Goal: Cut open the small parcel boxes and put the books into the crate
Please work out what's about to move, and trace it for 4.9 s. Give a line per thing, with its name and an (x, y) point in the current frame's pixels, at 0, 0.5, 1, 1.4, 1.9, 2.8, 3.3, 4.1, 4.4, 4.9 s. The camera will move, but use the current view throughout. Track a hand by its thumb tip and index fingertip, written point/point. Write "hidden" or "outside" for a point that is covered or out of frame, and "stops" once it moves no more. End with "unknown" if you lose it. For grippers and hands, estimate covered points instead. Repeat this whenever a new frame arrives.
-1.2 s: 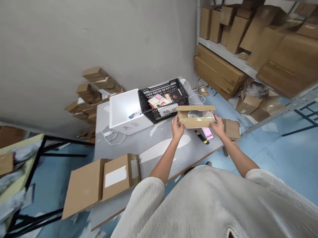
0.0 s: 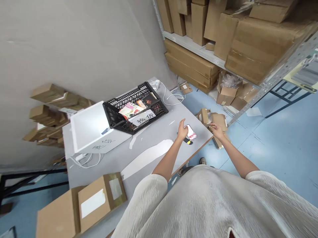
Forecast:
small taped parcel box with white labels: (101, 200) (101, 200) (101, 200) (104, 198) (112, 192) (157, 153) (158, 152) (154, 152) (157, 154) (158, 155)
left hand: (187, 127)/(186, 118) (170, 141)/(168, 134) (134, 177)/(129, 170) (111, 212)/(108, 206) (116, 216)/(110, 209) (149, 174)/(145, 162) (146, 165)/(138, 161) (138, 163)/(139, 162) (143, 163)/(143, 165) (144, 164)/(143, 162)
right hand: (210, 127)/(209, 125) (189, 133)/(188, 132) (153, 160)/(152, 158) (127, 186)/(127, 184) (113, 181)/(113, 169) (170, 151)/(171, 147) (164, 147)/(165, 139) (160, 144)/(164, 146) (162, 145)/(168, 145) (162, 147)/(164, 144)

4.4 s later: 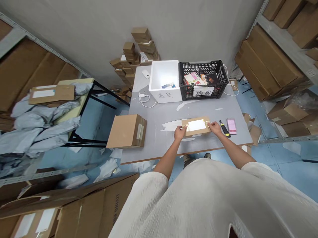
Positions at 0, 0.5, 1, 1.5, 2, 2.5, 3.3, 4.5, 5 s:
small taped parcel box with white labels: (196, 126) (196, 127) (199, 136) (198, 129) (198, 130) (200, 124) (199, 126) (177, 129) (183, 126)
left hand: (186, 126)/(183, 127) (186, 127)/(183, 126) (186, 136)/(183, 133) (189, 134)/(183, 129) (189, 129)/(182, 121) (189, 122)/(184, 118) (200, 132)/(199, 125) (170, 133)/(169, 127) (175, 132)/(174, 124)
right hand: (207, 122)/(210, 125) (207, 123)/(207, 122) (212, 131)/(212, 129) (210, 130)/(211, 125) (207, 125)/(209, 118) (213, 120)/(215, 116) (211, 125)/(210, 125) (182, 131)/(184, 126) (187, 130)/(189, 122)

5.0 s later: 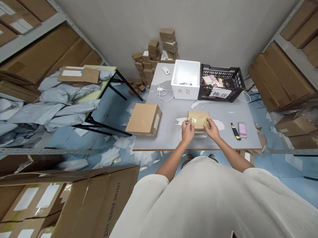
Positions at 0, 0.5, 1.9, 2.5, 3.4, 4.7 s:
small taped parcel box with white labels: (199, 122) (220, 121) (198, 124) (207, 123) stops
black and yellow utility knife: (236, 132) (236, 132) (236, 132) (236, 132) (233, 128) (213, 119)
left hand: (193, 125)/(192, 119) (214, 126)/(214, 119) (189, 129)/(187, 124) (200, 128)/(199, 121) (206, 132)/(206, 125) (201, 131)/(200, 124)
right hand: (204, 125)/(205, 119) (225, 125)/(227, 119) (207, 129)/(206, 124) (218, 130)/(217, 125) (232, 134)/(230, 132) (214, 121)/(211, 119)

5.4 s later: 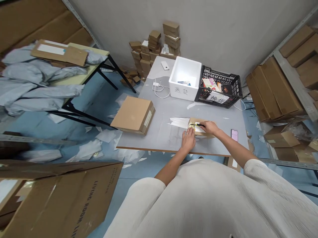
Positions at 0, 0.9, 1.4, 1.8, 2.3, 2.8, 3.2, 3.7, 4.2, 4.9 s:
black and yellow utility knife: (199, 124) (201, 125) (207, 126) (216, 128) (224, 130) (227, 133) (224, 131) (218, 128) (222, 134) (222, 134)
left hand: (193, 138)/(195, 129) (194, 138)/(195, 128) (194, 137)/(194, 128) (194, 138)/(194, 127) (195, 136)/(193, 128) (207, 136)/(208, 127) (206, 136)/(207, 129) (206, 136)/(208, 130) (206, 136)/(207, 129) (206, 129)/(209, 121)
right hand: (201, 127)/(200, 125) (204, 126)/(203, 127) (211, 128)/(209, 128) (219, 129)/(217, 129) (226, 132)/(225, 132) (228, 135)/(225, 135) (224, 134)/(223, 133) (220, 130)/(218, 130) (220, 137)/(222, 139) (222, 136)/(219, 132)

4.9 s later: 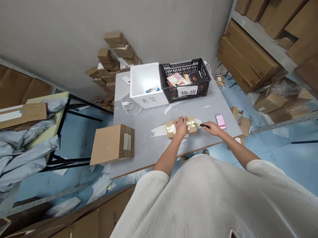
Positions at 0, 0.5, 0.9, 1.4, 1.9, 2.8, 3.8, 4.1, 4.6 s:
black and yellow utility knife: (203, 126) (202, 126) (201, 125) (207, 119) (191, 118) (196, 124) (202, 124) (201, 126) (203, 123)
left hand: (187, 126)/(187, 118) (187, 125)/(187, 117) (187, 125)/(187, 118) (187, 126)/(187, 118) (181, 135)/(179, 129) (185, 128)/(182, 122) (186, 138)/(193, 124) (189, 134)/(192, 124) (189, 134)/(191, 126)
right hand: (204, 127)/(201, 124) (204, 129)/(200, 124) (202, 128)/(199, 123) (208, 122)/(207, 116) (192, 121)/(190, 117) (194, 127)/(196, 126) (199, 124)/(201, 124) (196, 125)/(199, 125) (202, 124)/(204, 124)

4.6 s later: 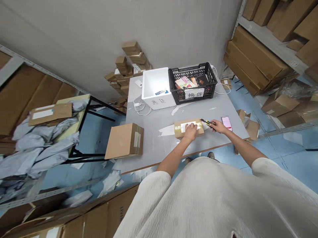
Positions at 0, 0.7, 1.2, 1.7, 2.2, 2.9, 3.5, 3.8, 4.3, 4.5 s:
left hand: (194, 134)/(197, 126) (195, 135)/(197, 126) (196, 134)/(197, 124) (193, 126)/(195, 120) (195, 126)/(195, 119) (194, 126)/(194, 120) (189, 132)/(186, 123) (182, 136)/(175, 128) (186, 129)/(181, 125) (184, 129)/(179, 123)
right hand: (208, 125)/(209, 125) (208, 125)/(210, 126) (212, 129)/(213, 130) (211, 129)/(208, 127) (210, 131)/(208, 127) (213, 125)/(211, 121) (209, 126)/(209, 124) (203, 127)/(204, 126) (208, 123)/(209, 122) (207, 123)/(209, 123)

